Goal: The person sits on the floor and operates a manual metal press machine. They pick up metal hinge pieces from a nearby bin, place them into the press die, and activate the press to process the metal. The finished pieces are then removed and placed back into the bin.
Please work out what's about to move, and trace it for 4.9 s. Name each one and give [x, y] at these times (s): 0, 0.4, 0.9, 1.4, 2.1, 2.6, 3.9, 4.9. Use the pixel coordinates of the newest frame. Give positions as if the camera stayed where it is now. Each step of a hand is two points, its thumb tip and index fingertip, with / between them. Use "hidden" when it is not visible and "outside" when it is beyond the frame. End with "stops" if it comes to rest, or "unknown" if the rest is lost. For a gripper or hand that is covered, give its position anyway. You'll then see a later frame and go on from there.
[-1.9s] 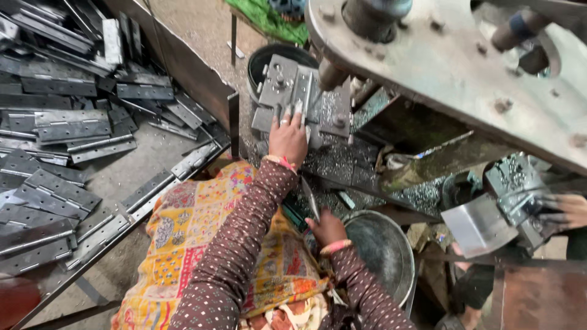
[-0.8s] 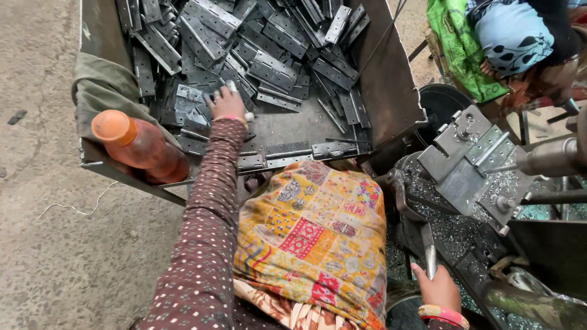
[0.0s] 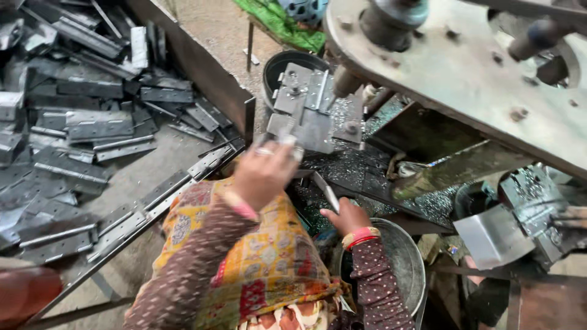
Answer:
metal press lever handle: [327, 192] [330, 192] [331, 185] [327, 191] [328, 189] [329, 186] [333, 192] [340, 190]
steel hinge: [319, 90] [319, 90] [327, 77] [325, 73] [327, 77] [327, 67] hidden hidden
steel hinge: [297, 124] [319, 122] [319, 120] [318, 115] [319, 117] [319, 106] [324, 93] [341, 141]
left hand: [289, 164]/[293, 153] [312, 151]/[311, 143] [314, 149]/[311, 146] [312, 145]/[309, 143] [316, 139]/[308, 134] [313, 132]/[307, 133] [318, 118]/[315, 117] [334, 155]/[338, 142]
right hand: [322, 211]/[342, 210] [325, 211]/[344, 210] [326, 207]/[345, 203] [321, 211]/[339, 210] [324, 208]/[343, 206] [324, 208]/[344, 204] [327, 212]/[347, 208] [356, 180]/[373, 174]

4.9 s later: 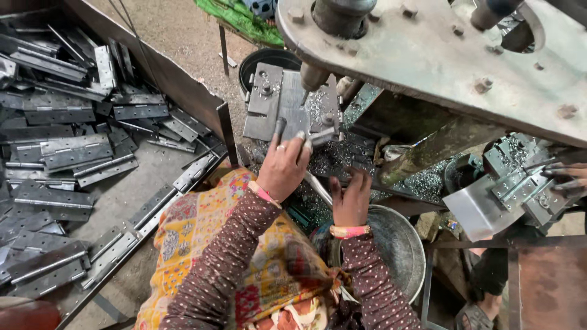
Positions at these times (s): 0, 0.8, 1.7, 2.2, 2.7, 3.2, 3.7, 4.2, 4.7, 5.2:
metal press lever handle: [317, 188] [313, 187] [313, 199] [310, 197] [313, 196] [311, 202] [321, 188] [322, 187] [321, 189] [318, 195]
steel hinge: [312, 139] [291, 120] [294, 109] [293, 98] [295, 90] stops
steel hinge: hidden hidden hidden hidden hidden hidden hidden [30, 182] [58, 175] [158, 128]
left hand: [306, 154]/[308, 141] [296, 137]/[287, 132] [290, 141]/[288, 134] [294, 132]/[291, 129] [294, 118]/[291, 116] [296, 117]/[293, 116] [119, 179]/[120, 180] [56, 197]/[66, 180] [69, 189]/[71, 171] [164, 144]/[137, 125]
right hand: [332, 176]/[348, 168] [314, 198]/[333, 188] [312, 217]/[326, 211] [309, 221]/[326, 217] [311, 217]/[328, 213] [311, 220]/[326, 218] [323, 208]/[343, 210] [325, 207]/[343, 210] [324, 209]/[343, 213] [317, 213]/[333, 210]

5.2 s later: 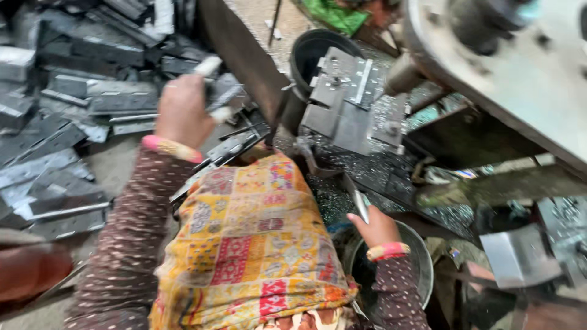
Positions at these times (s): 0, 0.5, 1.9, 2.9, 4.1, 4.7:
metal press lever handle: [357, 198] [356, 198] [344, 202] [356, 200] [366, 198] [366, 198]
steel hinge: [223, 92] [356, 132] [357, 112] [367, 94] [363, 137] [362, 134]
left hand: [224, 111]/[203, 84] [361, 159]/[345, 147] [349, 134]/[343, 127] [354, 122]/[350, 119] [381, 132]/[380, 124] [348, 157]/[344, 146]
right hand: [351, 216]/[366, 217] [344, 219]/[366, 216] [341, 226]/[355, 222] [348, 221]/[368, 218] [389, 197]/[411, 189] [370, 198]/[393, 192]

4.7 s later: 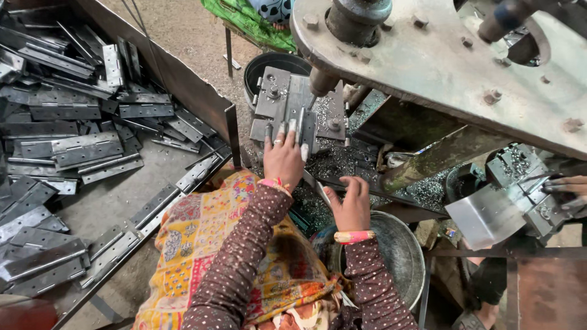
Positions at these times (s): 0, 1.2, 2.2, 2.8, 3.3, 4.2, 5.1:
steel hinge: [300, 131] [300, 102] [301, 90] stops
steel hinge: hidden hidden hidden hidden [124, 207] [155, 172] [282, 131]
left hand: [299, 155]/[294, 146] [300, 135]/[297, 130] [283, 145]/[283, 140] [81, 226]/[86, 218] [125, 213]/[114, 195] [143, 190]/[147, 180] [281, 153]/[277, 140]
right hand: [325, 188]/[346, 179] [320, 210]/[336, 205] [321, 217]/[336, 213] [327, 211]/[346, 214] [322, 211]/[339, 209] [324, 213]/[339, 209] [315, 216]/[335, 213]

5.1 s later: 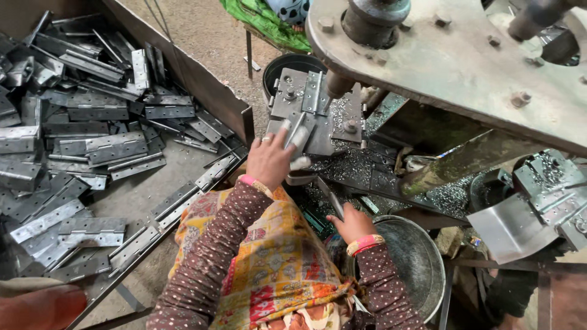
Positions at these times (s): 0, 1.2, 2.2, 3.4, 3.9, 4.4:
steel hinge: [316, 93] [321, 72] [318, 76] hidden hidden hidden
steel hinge: [295, 133] [316, 112] [315, 115] [318, 131] [320, 105] [319, 94]
left hand: [293, 155]/[290, 142] [315, 132]/[310, 125] [311, 142]/[308, 142] [318, 152]/[314, 148] [318, 127]/[315, 126] [312, 118]/[311, 118]
right hand: [327, 218]/[347, 215] [328, 217]/[347, 216] [328, 211]/[351, 206] [330, 208]/[353, 205] [328, 228]/[345, 227] [331, 217]/[348, 215]

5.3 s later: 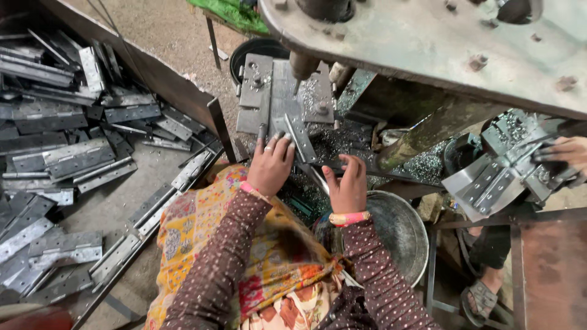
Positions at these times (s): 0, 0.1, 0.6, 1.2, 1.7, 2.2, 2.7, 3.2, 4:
metal press lever handle: [317, 180] [317, 180] [314, 177] [311, 177] [312, 176] [309, 199] [311, 191] [314, 183] [308, 191]
steel hinge: [295, 138] [299, 139] [274, 106] [284, 110] [287, 119] [287, 116] [288, 103] [288, 103] [287, 90]
left hand: [290, 154]/[291, 143] [292, 147]/[295, 140] [278, 115]/[257, 95] [291, 130]/[278, 137] [288, 141]/[283, 134] [283, 139]/[280, 139] [285, 127]/[282, 125] stops
right hand: [323, 168]/[342, 156] [324, 169]/[343, 158] [323, 171]/[340, 160] [318, 174]/[335, 168] [307, 194]/[328, 184] [312, 220]/[323, 213] [314, 211]/[328, 206] [318, 204]/[331, 198] [310, 213]/[323, 209]

